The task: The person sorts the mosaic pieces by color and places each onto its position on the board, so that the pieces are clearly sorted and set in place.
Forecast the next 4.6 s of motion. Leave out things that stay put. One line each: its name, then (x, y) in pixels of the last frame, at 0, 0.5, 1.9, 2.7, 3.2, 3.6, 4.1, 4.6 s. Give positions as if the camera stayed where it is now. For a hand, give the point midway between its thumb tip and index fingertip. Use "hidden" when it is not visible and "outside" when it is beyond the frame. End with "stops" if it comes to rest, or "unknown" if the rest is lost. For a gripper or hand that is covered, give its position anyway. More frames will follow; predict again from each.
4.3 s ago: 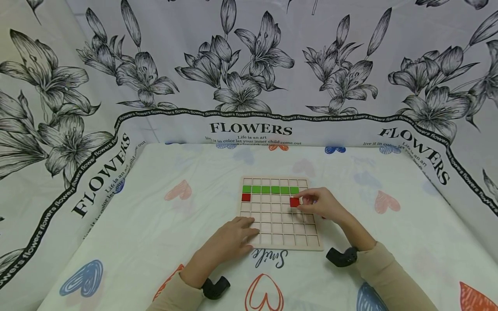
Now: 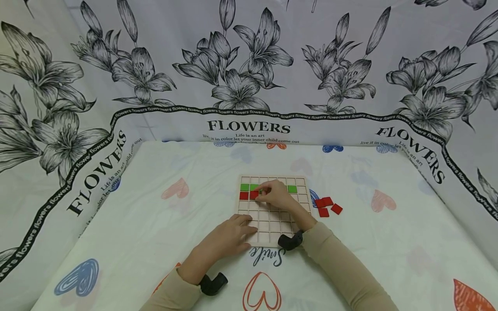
right hand: (249, 196) (249, 196) (248, 196) (255, 197) (263, 198) (269, 201) (280, 202) (291, 203)

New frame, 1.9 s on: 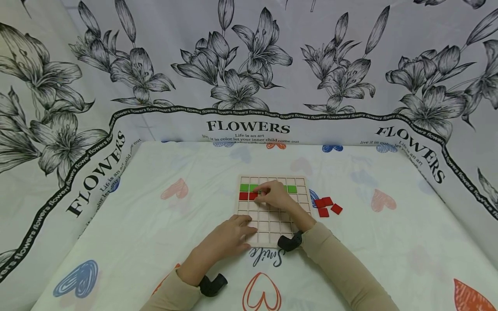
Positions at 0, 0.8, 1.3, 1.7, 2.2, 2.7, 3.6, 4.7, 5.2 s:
right hand: (248, 197) (255, 197) (263, 198) (269, 201) (279, 203) (291, 203) (308, 209) (326, 211) (330, 211)

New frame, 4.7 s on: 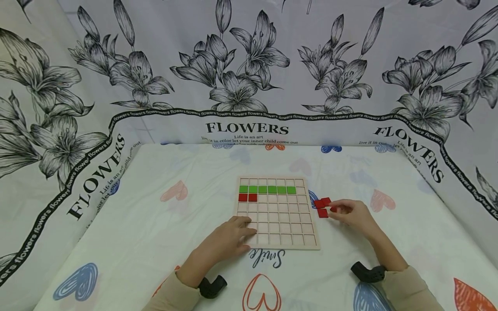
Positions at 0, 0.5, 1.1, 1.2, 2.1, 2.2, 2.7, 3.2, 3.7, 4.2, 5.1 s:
red square mosaic tile: (334, 209) (335, 209) (336, 209) (336, 208) (336, 208) (336, 208) (335, 208) (331, 206) (326, 204) (322, 203) (312, 202)
right hand: (325, 211) (329, 211) (332, 211) (332, 212) (333, 211) (333, 211) (331, 210) (327, 208) (322, 206) (317, 204) (308, 203)

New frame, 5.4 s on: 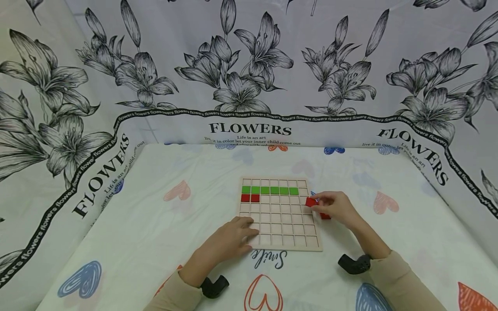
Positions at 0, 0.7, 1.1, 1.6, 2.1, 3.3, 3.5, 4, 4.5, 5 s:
red square mosaic tile: (311, 202) (302, 201) (298, 200) (293, 199) (288, 200) (269, 200) (268, 198) stops
right hand: (307, 204) (298, 202) (294, 202) (288, 202) (283, 202) (264, 201) (263, 199) stops

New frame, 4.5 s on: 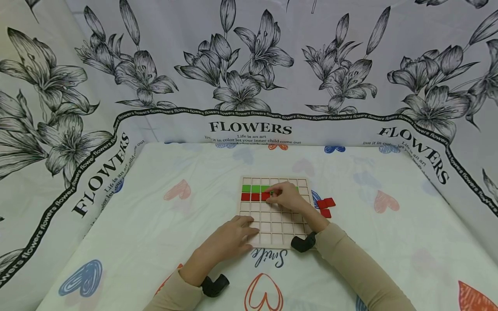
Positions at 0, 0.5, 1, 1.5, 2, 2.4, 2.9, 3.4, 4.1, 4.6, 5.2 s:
right hand: (260, 197) (260, 198) (260, 198) (263, 199) (266, 202) (270, 204) (278, 205) (285, 205) (295, 205) (301, 203) (313, 201)

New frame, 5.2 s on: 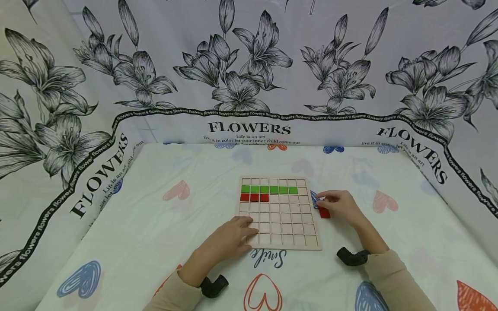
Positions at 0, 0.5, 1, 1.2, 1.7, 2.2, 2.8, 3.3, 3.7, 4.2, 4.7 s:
red square mosaic tile: (329, 202) (329, 202) (328, 202) (328, 202) (329, 202) (329, 202) (326, 199) (322, 200) (319, 200) (314, 200) (309, 200)
right hand: (313, 201) (321, 201) (325, 203) (326, 203) (326, 203) (327, 203) (325, 201) (320, 200) (317, 201) (311, 202) (306, 201)

